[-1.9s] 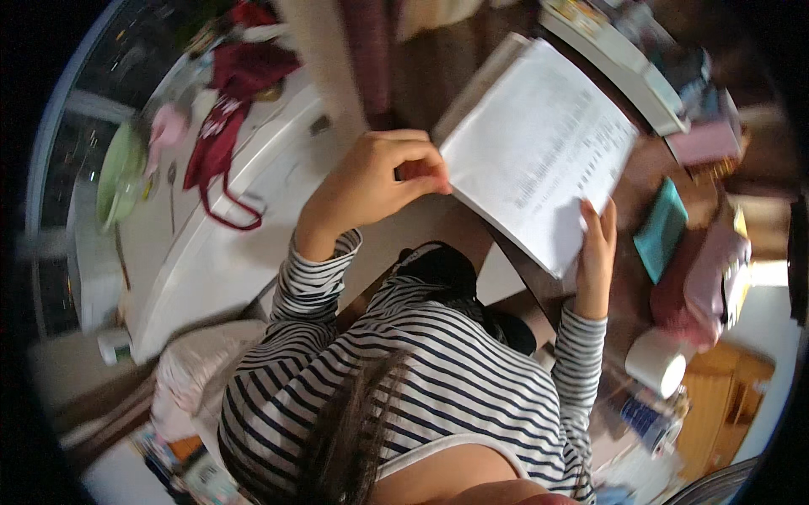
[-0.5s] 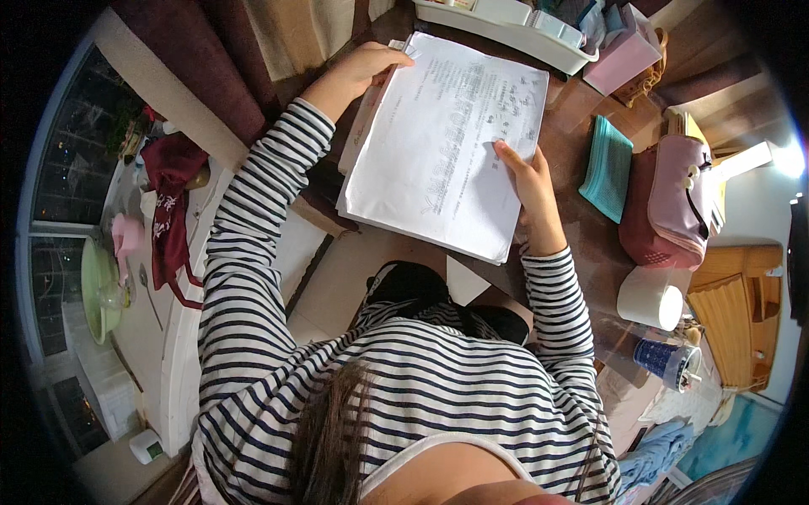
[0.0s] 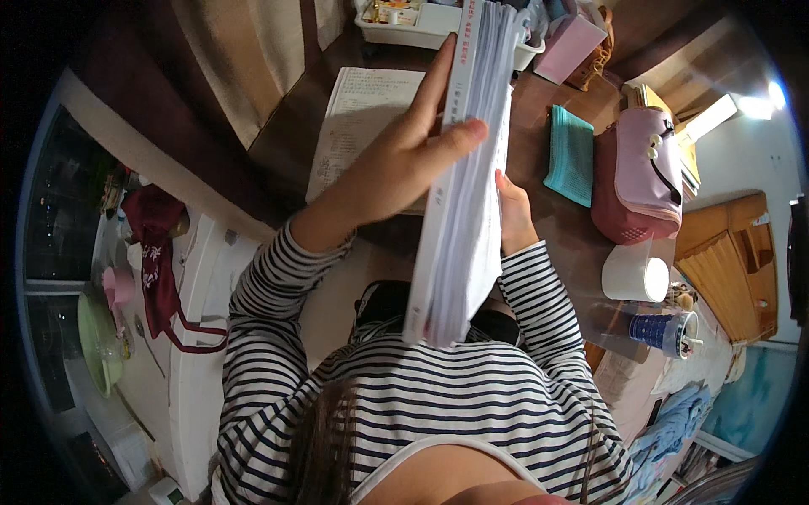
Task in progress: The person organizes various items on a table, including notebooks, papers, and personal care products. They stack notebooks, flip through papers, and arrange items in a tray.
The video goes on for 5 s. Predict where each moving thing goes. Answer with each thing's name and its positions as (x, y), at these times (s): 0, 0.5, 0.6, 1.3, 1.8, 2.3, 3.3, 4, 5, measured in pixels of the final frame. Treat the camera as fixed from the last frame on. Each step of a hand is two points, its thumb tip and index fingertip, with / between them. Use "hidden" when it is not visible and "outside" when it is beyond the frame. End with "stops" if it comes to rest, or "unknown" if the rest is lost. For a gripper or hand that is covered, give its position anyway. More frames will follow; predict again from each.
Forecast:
stack of white papers with a textbook: (468, 177) (534, 184) (521, 181) (487, 181) (594, 185) (584, 201) (505, 228) hidden (489, 68)
stack of worn workbooks with a handwritten top page: (360, 126) (360, 126) (360, 126) (360, 126) (360, 126) (360, 126) (397, 138) (557, 233) (492, 215)
left hand: (481, 132)/(452, 43) (496, 129)/(456, 48) (486, 121)/(454, 46) (502, 134)/(466, 70) (534, 209)/(517, 158) (518, 225)/(496, 185) (370, 110)/(368, 117) (464, 115)/(455, 103) (401, 186)/(426, 165)
right hand: (499, 173)/(466, 162) (507, 168)/(471, 159) (501, 163)/(467, 155) (510, 167)/(481, 158) (602, 242)/(629, 223) (587, 263)/(605, 241) (536, 238)/(542, 223) (586, 223)/(555, 209) (550, 267)/(573, 180)

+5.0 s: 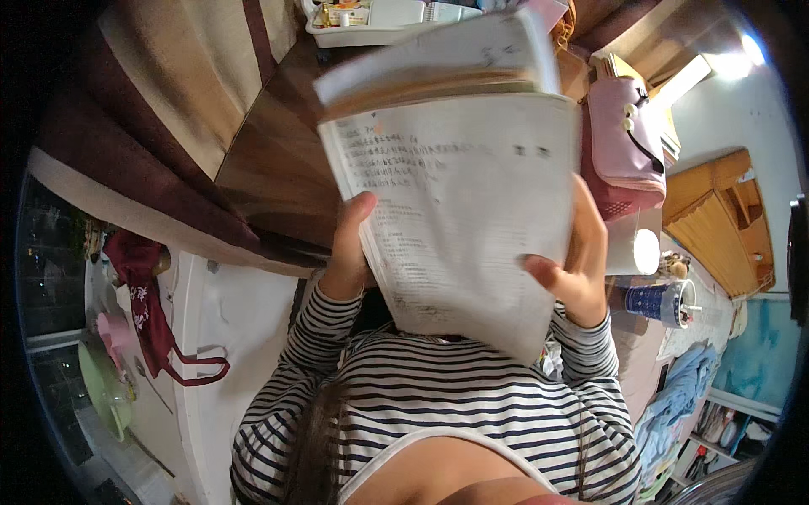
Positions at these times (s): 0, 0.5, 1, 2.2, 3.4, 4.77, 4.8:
stack of white papers with a textbook: (442, 57) (464, 89) (467, 108) (448, 130) hidden hidden hidden
stack of worn workbooks with a handwritten top page: (455, 221) (468, 198) (473, 231) (435, 230) (460, 160) (664, 206) (658, 205)
bunch of brown notebooks: (442, 88) (451, 132) (460, 165) (439, 173) hidden (645, 171) (641, 169)
left hand: (367, 193)/(392, 166) (400, 259)/(357, 171) (387, 279)/(362, 208) (366, 247)/(366, 208) (386, 164)/(388, 162) (668, 211)/(660, 213) (663, 210)/(655, 213)
right hand: (531, 260)/(546, 163) (532, 269)/(532, 192) (506, 275)/(517, 206) (480, 247)/(532, 172) (543, 162)/(529, 167) (686, 213)/(674, 214) (681, 212)/(669, 214)

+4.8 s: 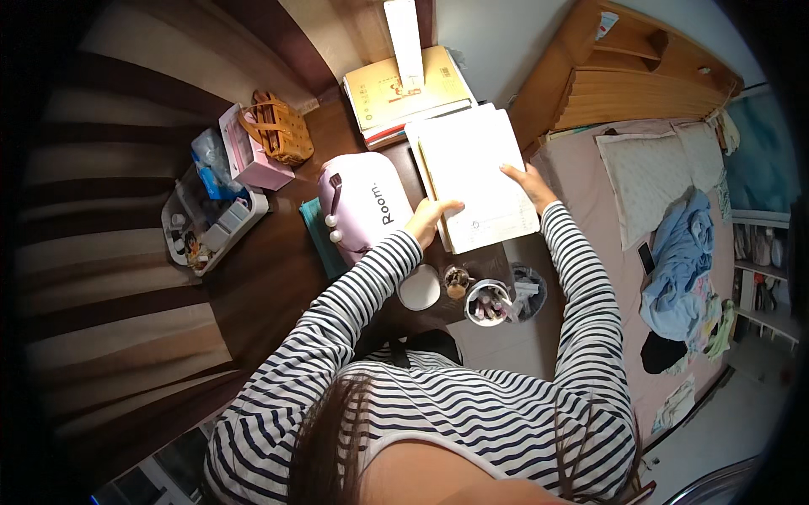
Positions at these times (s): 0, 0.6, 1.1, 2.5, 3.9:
stack of worn workbooks with a handwritten top page: (475, 177) (454, 185) (453, 184) (460, 175) (500, 172)
bunch of brown notebooks: (426, 174) (406, 175) (406, 184) (410, 173) (453, 183)
left hand: (460, 203)/(462, 201) (440, 190)/(446, 192) (453, 221)/(416, 216) (445, 201)/(431, 204) (444, 165)/(437, 157)
right hand: (502, 167)/(501, 165) (481, 169)/(480, 173) (503, 167)/(489, 175) (496, 195)/(497, 211) (506, 167)/(499, 169)

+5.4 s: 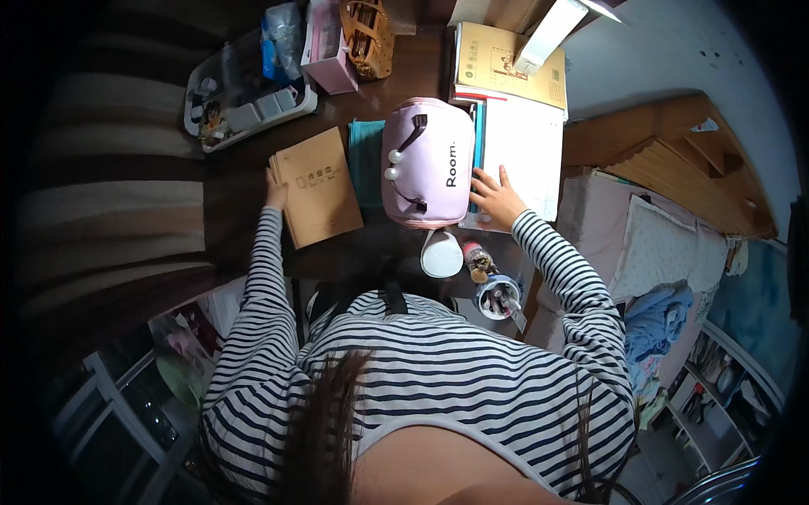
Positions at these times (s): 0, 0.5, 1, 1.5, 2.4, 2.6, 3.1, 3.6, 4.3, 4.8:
stack of worn workbooks with a handwritten top page: (518, 162) (520, 160) (523, 163) (521, 166) (522, 167) (523, 163) (481, 162) stops
bunch of brown notebooks: (317, 187) (315, 186) (315, 186) (315, 186) (315, 186) (315, 186) (320, 184) (339, 174) (313, 223) (295, 199)
left hand: (291, 167)/(280, 157) (502, 165)/(465, 148) (497, 159)/(475, 143) (498, 172)/(477, 145) (500, 185)/(477, 184) (508, 182)/(476, 178) (319, 195)/(297, 181) (319, 182)/(311, 179) (283, 227)/(276, 224) (288, 222)/(286, 215)
right hand: (484, 219)/(475, 186) (512, 222)/(553, 174) (525, 227)/(546, 182) (557, 166)/(570, 164) (550, 168)/(540, 171) (551, 164)/(541, 169) (348, 188)/(343, 179) (342, 205)/(357, 180) (315, 223)/(314, 209) (331, 213)/(323, 198)

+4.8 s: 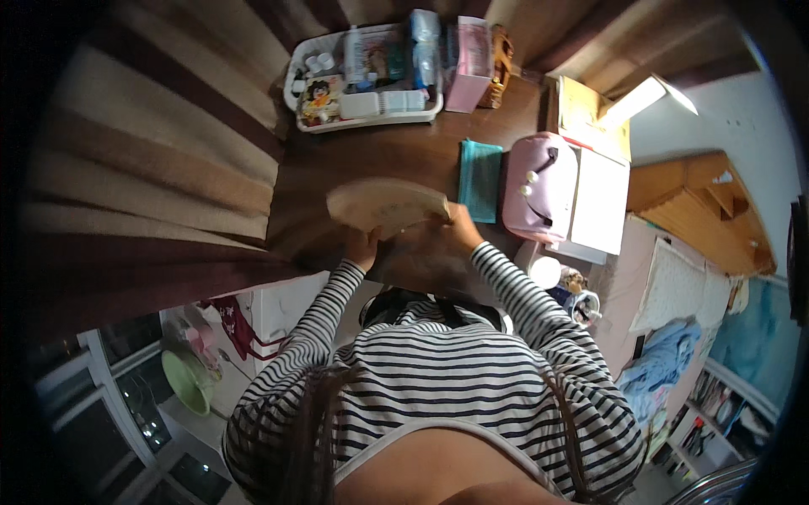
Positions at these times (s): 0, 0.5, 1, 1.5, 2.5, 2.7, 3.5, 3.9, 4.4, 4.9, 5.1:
bunch of brown notebooks: (389, 206) (604, 209) (587, 200) (596, 193) (623, 203) stops
bundle of clear plastic bags: (425, 44) (425, 44) (425, 44) (425, 44) (425, 31) (424, 94) (413, 233) (410, 230) (391, 236) (405, 250) (415, 243)
yellow rubber band: hidden hidden hidden hidden hidden hidden hidden (411, 236) (375, 219) (392, 223) (395, 218)
left hand: (380, 228)/(374, 221) (585, 220)/(575, 212) (561, 240)/(558, 203) (584, 257)/(570, 212) (379, 213)/(381, 208) (375, 182)/(383, 170) (410, 231)/(400, 214) (409, 235)/(406, 228) (370, 200)/(365, 210) (378, 204)/(375, 214) (383, 200)/(384, 210)
right hand: (436, 223)/(430, 207) (620, 229)/(625, 220) (604, 216)/(612, 207) (610, 214)/(626, 204) (426, 56)/(437, 63) (441, 112)/(434, 116) (421, 234)/(420, 223) (412, 233)/(418, 221) (413, 246)/(408, 229) (423, 255)/(412, 233) (436, 251)/(423, 228)

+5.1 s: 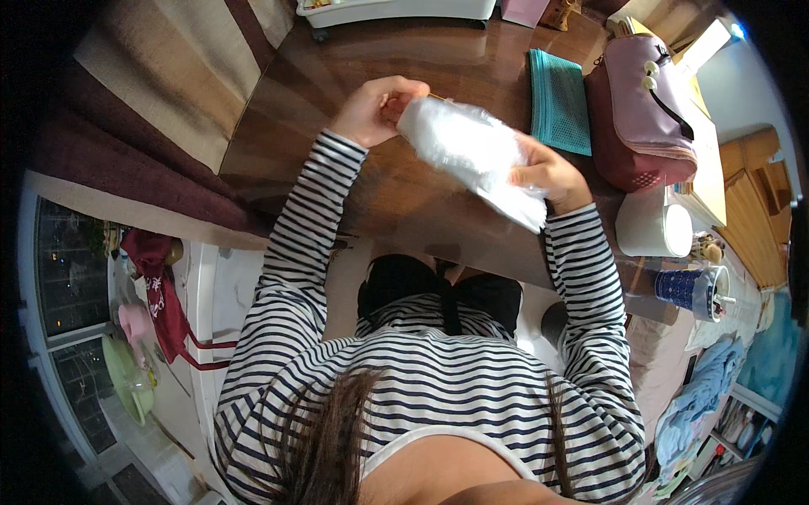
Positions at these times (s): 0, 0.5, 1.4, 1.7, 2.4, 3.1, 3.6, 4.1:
bundle of clear plastic bags: (470, 154) (522, 120) (467, 136) (468, 147) (448, 192) (442, 177) (434, 177) (437, 198)
yellow rubber band: (439, 97) (410, 88) (364, 76) stops
left hand: (414, 81)/(414, 97) (444, 99)/(442, 117) (469, 121)/(460, 121) (441, 119)/(454, 117) (432, 138)/(419, 123) (404, 186)/(420, 166) (422, 218)/(437, 208) (422, 241)/(440, 217)
right hand: (508, 176)/(482, 139) (538, 153)/(501, 127) (477, 139)/(467, 113) (503, 122)/(485, 118) (501, 180)/(518, 159) (481, 192)/(469, 156) (483, 181)/(473, 158) (498, 216)/(490, 205)

